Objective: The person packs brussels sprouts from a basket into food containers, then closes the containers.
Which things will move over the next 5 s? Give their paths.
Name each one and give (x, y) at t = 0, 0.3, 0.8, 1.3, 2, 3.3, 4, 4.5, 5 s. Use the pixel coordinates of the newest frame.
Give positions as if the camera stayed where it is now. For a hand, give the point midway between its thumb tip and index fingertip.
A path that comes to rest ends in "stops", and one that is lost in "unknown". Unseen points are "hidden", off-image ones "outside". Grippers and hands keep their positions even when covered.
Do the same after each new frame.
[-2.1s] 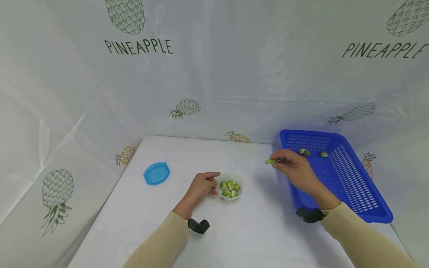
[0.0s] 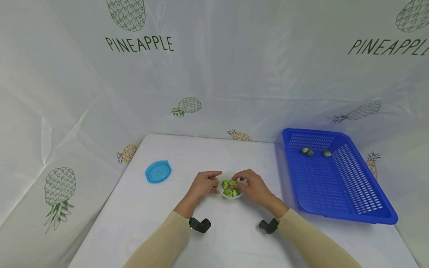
right hand: (235, 184) (234, 185) (234, 184) (235, 182) (267, 156) (315, 143) (312, 155) stops

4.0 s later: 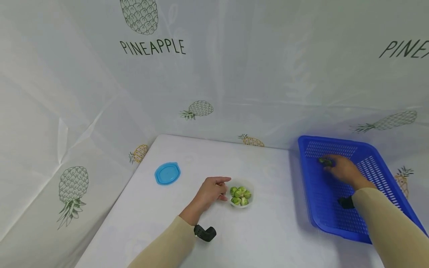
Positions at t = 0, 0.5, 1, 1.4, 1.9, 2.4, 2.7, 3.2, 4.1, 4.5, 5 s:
green brussels sprout: (327, 162) (333, 164) (324, 168) (323, 168) (321, 167) (322, 164) (323, 162) (323, 160) (312, 161) (302, 163) (294, 165)
right hand: (329, 165) (328, 168) (330, 167) (328, 169) (327, 168) (328, 164) (329, 162) (329, 161) (317, 162) (307, 165) (298, 167)

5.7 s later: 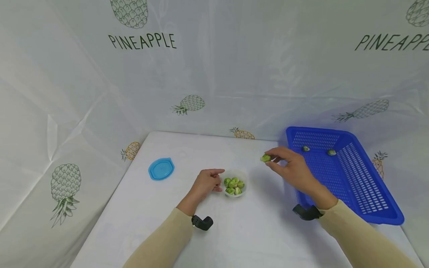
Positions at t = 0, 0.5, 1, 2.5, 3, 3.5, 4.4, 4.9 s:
green brussels sprout: (266, 159) (244, 170) (229, 180) (228, 181) (228, 181) (228, 181) hidden hidden
right hand: (269, 161) (245, 173) (230, 181) (230, 180) (242, 165) (272, 143) (311, 134) (312, 140)

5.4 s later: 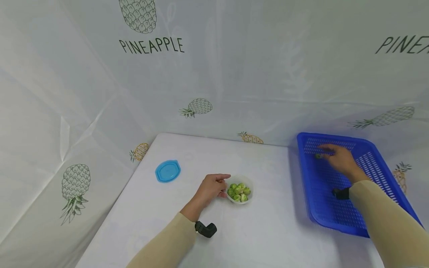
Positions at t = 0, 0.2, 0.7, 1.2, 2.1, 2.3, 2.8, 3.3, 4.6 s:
pale green brussels sprout: (318, 156) (318, 156) (319, 158) (324, 159) (317, 159) (317, 159) (317, 157) (319, 154) (305, 157)
right hand: (325, 152) (324, 153) (324, 158) (323, 164) (323, 161) (322, 160) (321, 156) (323, 154) (311, 157)

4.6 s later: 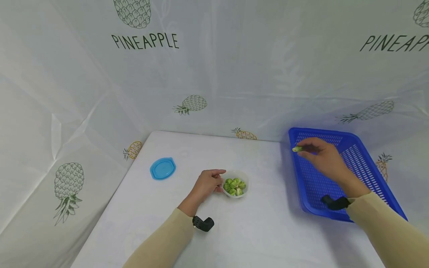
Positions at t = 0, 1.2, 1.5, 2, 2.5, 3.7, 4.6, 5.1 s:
pale green brussels sprout: (297, 150) (260, 167) (253, 171) (243, 180) (239, 186) stops
right hand: (302, 150) (264, 169) (257, 173) (246, 182) (241, 188) (241, 186) (256, 167) (296, 144)

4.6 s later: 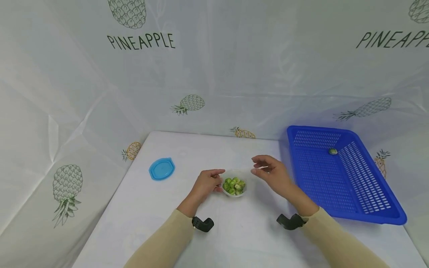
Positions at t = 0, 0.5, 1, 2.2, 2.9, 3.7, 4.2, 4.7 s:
green and white brussels sprout: (333, 151) (333, 151) hidden hidden (321, 153) (309, 161) (305, 163) (307, 157)
right hand: (255, 166) (294, 142) (323, 135) (333, 146) (331, 151) (315, 162) (308, 164) (311, 158)

